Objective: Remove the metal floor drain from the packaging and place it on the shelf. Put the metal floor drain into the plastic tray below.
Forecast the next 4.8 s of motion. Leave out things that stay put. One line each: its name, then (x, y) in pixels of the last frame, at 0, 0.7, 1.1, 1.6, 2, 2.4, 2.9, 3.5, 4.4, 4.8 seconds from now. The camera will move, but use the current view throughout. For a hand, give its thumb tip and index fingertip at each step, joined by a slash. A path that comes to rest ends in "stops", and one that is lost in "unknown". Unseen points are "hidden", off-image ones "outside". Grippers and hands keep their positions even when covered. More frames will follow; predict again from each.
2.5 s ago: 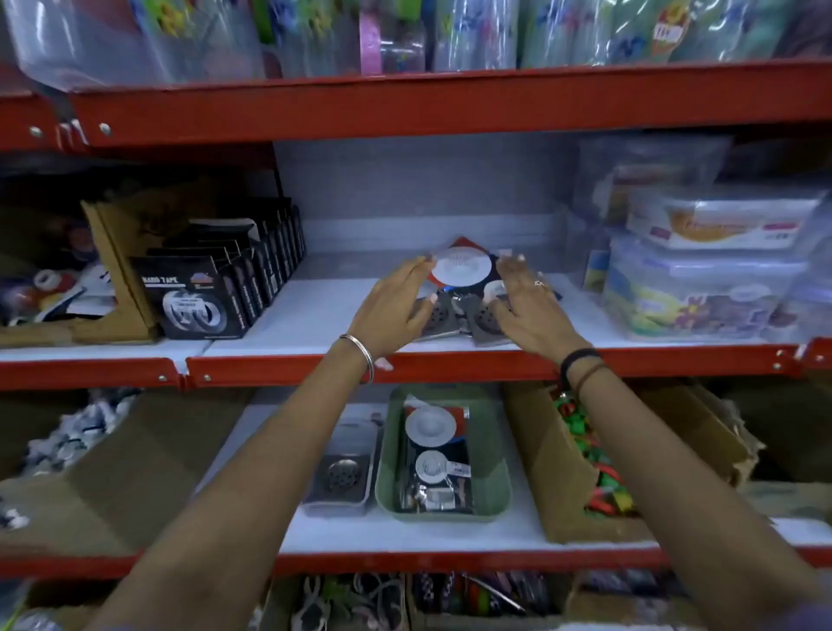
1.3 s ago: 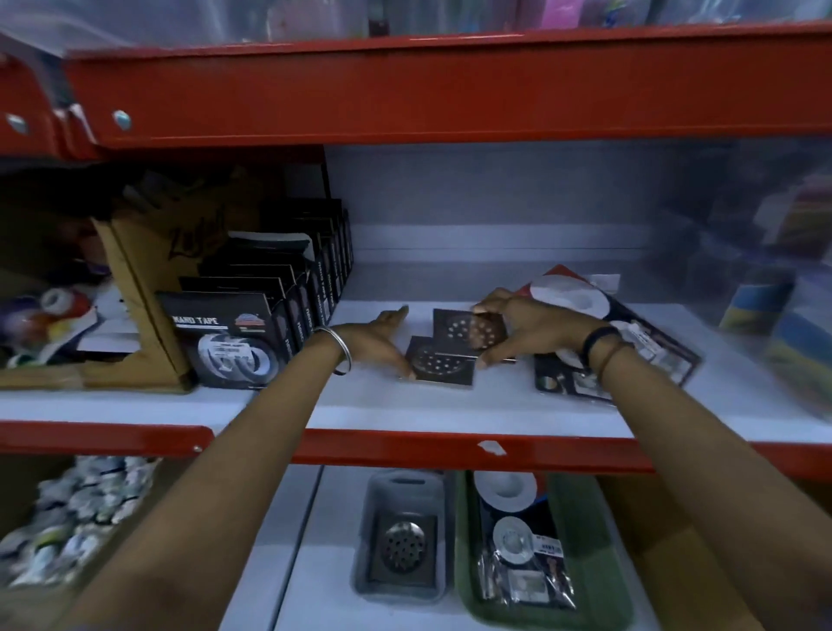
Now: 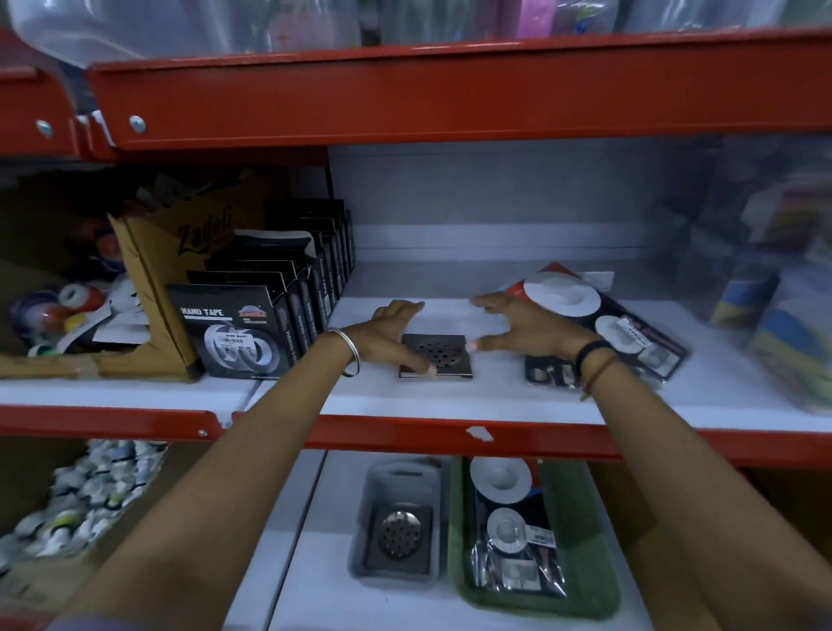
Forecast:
square metal floor drain: (435, 353) (441, 356) (441, 356) (441, 356) (441, 356) (426, 356) (424, 337) (394, 526) (373, 546) (373, 546)
packaged white drain strainers: (601, 324) (597, 318) (590, 333) (598, 349) stops
left hand: (433, 369)/(422, 303) (564, 328)/(525, 300) (559, 352)/(558, 364) (574, 377)/(534, 382) (449, 366)/(421, 302) (354, 383)/(341, 329) stops
right hand: (466, 348)/(469, 301) (619, 327)/(639, 304) (591, 358)/(617, 343) (623, 385)/(655, 363) (517, 392)/(537, 316) (429, 391)/(441, 329) (424, 367)/(433, 319) (390, 577)/(407, 529) (394, 475)/(403, 439) (424, 386)/(433, 335)

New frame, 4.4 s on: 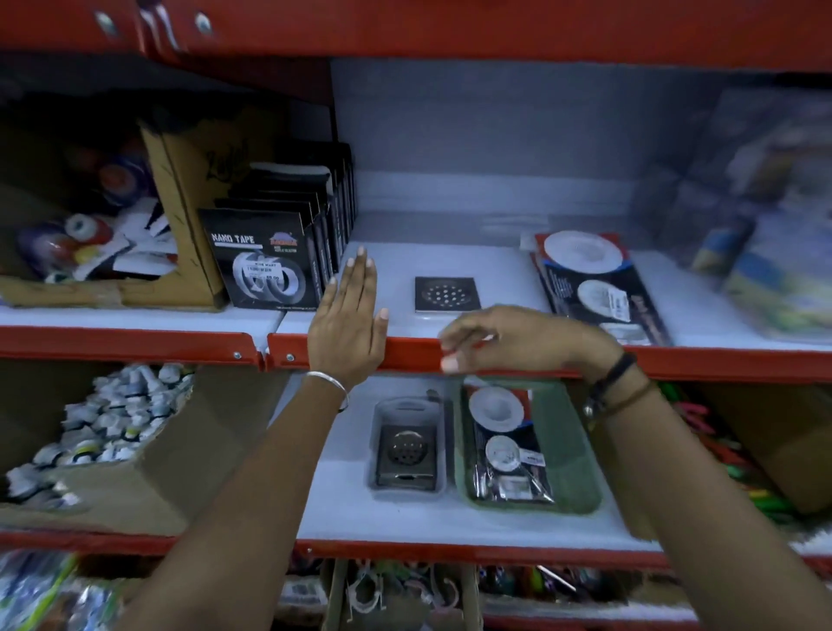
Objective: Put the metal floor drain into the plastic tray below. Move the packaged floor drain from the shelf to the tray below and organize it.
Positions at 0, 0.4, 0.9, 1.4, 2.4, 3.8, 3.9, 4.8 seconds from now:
square metal floor drain: (446, 294) (444, 294) (445, 329) (401, 443) (409, 457) stops
packaged white drain strainers: (594, 286) (594, 286) (594, 286) (594, 286) (594, 286) (550, 509) (549, 522) (590, 467)
left hand: (382, 307)/(367, 260) (381, 308)/(366, 262) (381, 309)/(368, 265) (379, 311)/(363, 265) (479, 276)/(463, 264) (518, 614)/(498, 552) outside/(504, 563) (598, 335)/(586, 319)
right hand: (440, 370)/(436, 351) (443, 317)/(446, 275) (455, 362)/(420, 313) (403, 471)/(408, 427) (583, 365)/(582, 349) (608, 592)/(601, 545) (605, 609)/(595, 556) (671, 308)/(676, 293)

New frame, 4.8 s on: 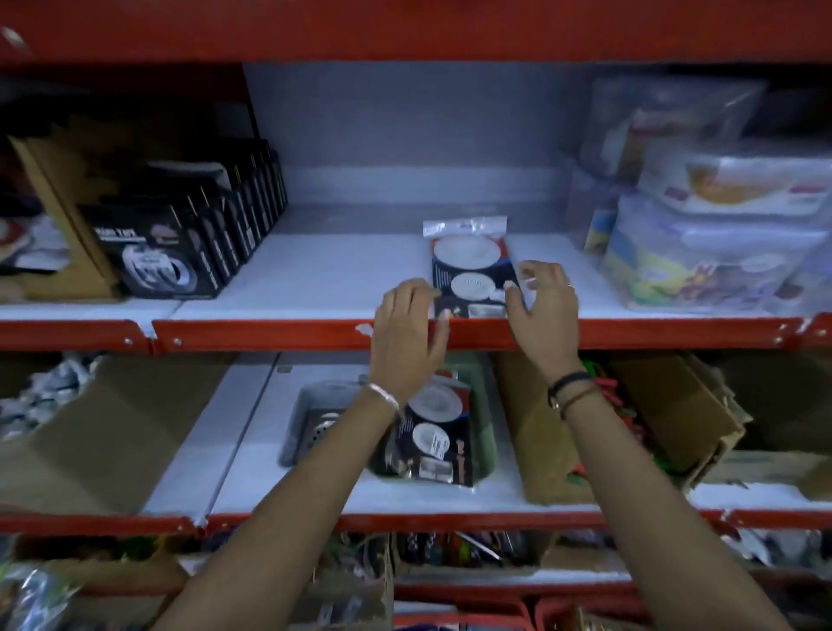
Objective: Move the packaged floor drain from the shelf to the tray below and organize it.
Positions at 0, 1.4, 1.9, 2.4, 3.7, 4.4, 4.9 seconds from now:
square metal floor drain: (322, 427) (322, 427) (322, 427) (329, 439) (331, 447) stops
packaged white drain strainers: (471, 271) (431, 459) (433, 417) stops
left hand: (441, 310)/(436, 296) (408, 523)/(400, 511) (417, 457)/(402, 435) (304, 457)/(303, 425) (381, 407)/(373, 397) (400, 451)/(391, 421) (318, 484)/(327, 472)
right hand: (512, 283)/(522, 270) (480, 516)/(480, 467) (457, 448)/(472, 426) (337, 446)/(341, 417) (424, 407)/(435, 391) (446, 462)/(462, 423) (405, 480)/(410, 480)

